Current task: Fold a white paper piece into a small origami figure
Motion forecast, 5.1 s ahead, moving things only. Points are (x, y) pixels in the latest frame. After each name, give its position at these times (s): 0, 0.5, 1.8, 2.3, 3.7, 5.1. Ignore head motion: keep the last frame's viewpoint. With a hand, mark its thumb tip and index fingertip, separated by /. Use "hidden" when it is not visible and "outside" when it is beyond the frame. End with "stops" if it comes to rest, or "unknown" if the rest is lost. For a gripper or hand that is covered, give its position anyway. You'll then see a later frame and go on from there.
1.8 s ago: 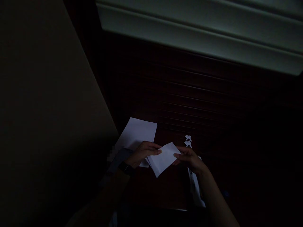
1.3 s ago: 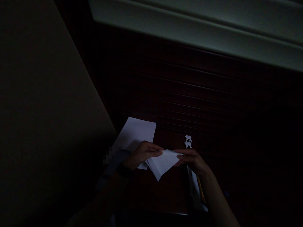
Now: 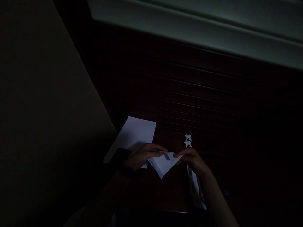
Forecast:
small folded white paper: (164, 163) (165, 169) (165, 159) (172, 172) (163, 163) (163, 138)
left hand: (163, 154)/(168, 151) (167, 154)/(169, 152) (159, 144)/(160, 145) (168, 152)/(170, 156) (165, 156)/(169, 150) (164, 146)/(165, 149)
right hand: (180, 158)/(177, 157) (172, 156)/(170, 153) (178, 151)/(177, 143) (170, 165)/(167, 153) (179, 157)/(173, 152) (171, 154)/(170, 150)

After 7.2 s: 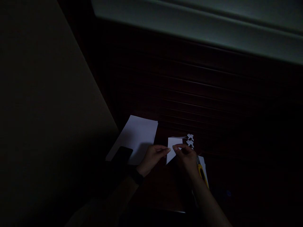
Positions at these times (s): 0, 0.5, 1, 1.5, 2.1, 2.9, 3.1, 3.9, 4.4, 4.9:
small folded white paper: (173, 147) (172, 147) (172, 148) (173, 148) (171, 143) (170, 143) (169, 142) (169, 141) (171, 142) (172, 145)
left hand: (170, 150)/(171, 151) (169, 150)/(170, 150) (169, 149)/(169, 148) (168, 149)/(168, 148) (167, 147)/(167, 147) (166, 147)/(166, 146) (165, 146)/(166, 146) (165, 146)/(166, 146) (168, 147)/(169, 149) (169, 149)/(169, 148)
right hand: (177, 148)/(176, 147) (177, 148)/(176, 147) (177, 149)/(178, 146) (179, 148)/(184, 146) (166, 155)/(165, 158) (167, 156)/(166, 159) (166, 157)/(165, 160) (167, 157)/(165, 160) (170, 153)/(169, 157) (176, 149)/(175, 154)

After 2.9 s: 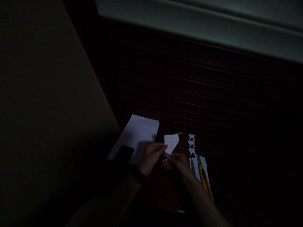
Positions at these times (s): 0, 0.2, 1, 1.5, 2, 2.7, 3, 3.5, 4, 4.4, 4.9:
small folded white paper: (171, 143) (171, 142) (170, 140) (172, 142) (174, 145) (176, 149) (176, 149) (173, 144) (173, 144) (171, 143) (171, 141)
right hand: (168, 155)/(167, 159) (167, 157)/(167, 160) (168, 156)/(166, 159) (171, 153)/(170, 157) (177, 149)/(176, 153) (183, 147)/(184, 151) (185, 146)/(183, 148) (177, 151)/(175, 157) (174, 152)/(173, 160) (172, 153)/(169, 159) (170, 154)/(168, 159)

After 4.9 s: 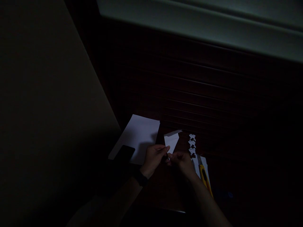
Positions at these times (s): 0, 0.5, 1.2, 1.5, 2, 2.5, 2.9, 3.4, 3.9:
small folded white paper: (171, 141) (170, 140) (166, 139) (165, 139) (174, 149) (171, 150) (171, 149) (175, 147) (191, 142)
left hand: (169, 148)/(169, 151) (168, 147)/(168, 150) (171, 149)/(172, 152) (170, 150)/(170, 148) (176, 158)/(177, 153) (176, 158)/(176, 154) (175, 157)/(176, 154) (175, 156)/(177, 158) (168, 161)/(170, 162)
right hand: (170, 154)/(169, 159) (170, 154)/(169, 160) (169, 155)/(168, 162) (168, 158)/(167, 163) (178, 149)/(181, 155) (179, 150)/(179, 156) (179, 149)/(178, 155) (184, 148)/(181, 152) (197, 146)/(194, 150)

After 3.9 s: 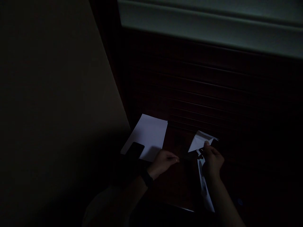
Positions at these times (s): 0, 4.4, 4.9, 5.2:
small folded white paper: (200, 141) (184, 147) (180, 146) (181, 146)
left hand: (178, 159)/(179, 160) (187, 153)/(187, 151) (179, 146)/(182, 152) (179, 145)/(183, 148)

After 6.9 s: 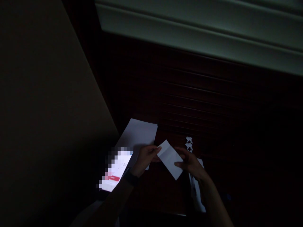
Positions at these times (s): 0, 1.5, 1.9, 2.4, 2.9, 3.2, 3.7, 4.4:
small folded white paper: (170, 160) (179, 171) (182, 175) (171, 164) (167, 161) stops
left hand: (161, 148)/(163, 150) (165, 161)/(170, 156) (165, 161)/(169, 157) (162, 148)/(163, 149) (163, 150)/(163, 153) (164, 150)/(164, 153) (163, 150)/(162, 149) (164, 151)/(163, 148)
right hand: (177, 164)/(176, 149) (179, 163)/(174, 158) (180, 165)/(175, 159) (175, 156)/(172, 151) (173, 156)/(170, 148) (174, 153)/(171, 148) (174, 154)/(168, 151) (173, 154)/(169, 153)

